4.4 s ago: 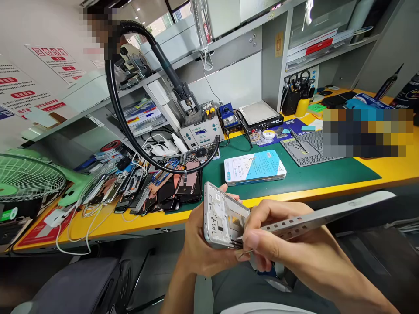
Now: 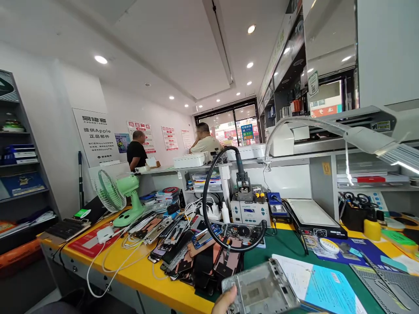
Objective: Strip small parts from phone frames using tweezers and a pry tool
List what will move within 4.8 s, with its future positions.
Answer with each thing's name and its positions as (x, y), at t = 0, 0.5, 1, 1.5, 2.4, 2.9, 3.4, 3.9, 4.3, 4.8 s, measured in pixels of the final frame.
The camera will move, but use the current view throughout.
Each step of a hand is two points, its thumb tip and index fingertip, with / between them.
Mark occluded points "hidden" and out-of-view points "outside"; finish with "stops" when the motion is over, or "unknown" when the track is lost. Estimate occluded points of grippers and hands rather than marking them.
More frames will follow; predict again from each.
silver phone frame: hidden hidden (247, 274) (260, 270) (292, 280) stops

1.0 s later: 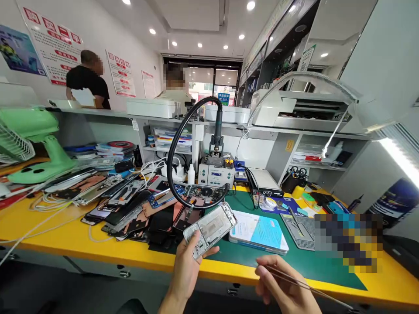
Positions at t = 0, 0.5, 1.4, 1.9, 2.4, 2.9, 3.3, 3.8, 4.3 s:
silver phone frame: (211, 229) (230, 228) (261, 235) (265, 236) (261, 236) (259, 236) (262, 237) stops
long steel tweezers: (301, 286) (296, 303) (329, 311) (334, 312) (324, 302) stops
left hand: (202, 229)/(205, 223) (219, 224)/(222, 218) (245, 224)/(239, 222) (249, 224)/(240, 222) (243, 224)/(239, 218) (242, 224)/(237, 215) (248, 226)/(234, 213) (249, 227)/(238, 220) (249, 227)/(236, 216)
right hand: (259, 262)/(255, 265) (251, 278)/(248, 272) (279, 278)/(282, 275) (280, 278)/(283, 275) (278, 274)/(280, 275) (276, 273)/(279, 275) (275, 271)/(277, 276) (276, 267)/(275, 274) (276, 267)/(275, 275)

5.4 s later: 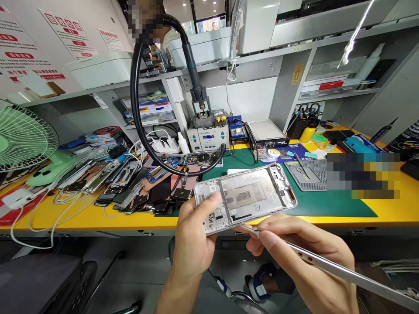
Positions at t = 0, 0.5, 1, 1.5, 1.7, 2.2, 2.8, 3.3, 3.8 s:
silver phone frame: (245, 198) (245, 198) (244, 198) (243, 197) (242, 196) (237, 194) (236, 195) (235, 193) (229, 195)
long steel tweezers: (318, 262) (319, 262) (312, 265) (308, 265) (306, 264) (296, 264) (305, 268) (321, 248) (394, 227)
right hand: (258, 232)/(260, 239) (259, 233)/(261, 241) (257, 239)/(258, 239) (261, 238)/(263, 236) (260, 239)/(263, 236) (255, 247)/(255, 236) (258, 242)/(255, 238) (270, 225)/(268, 222) (348, 195)/(333, 195)

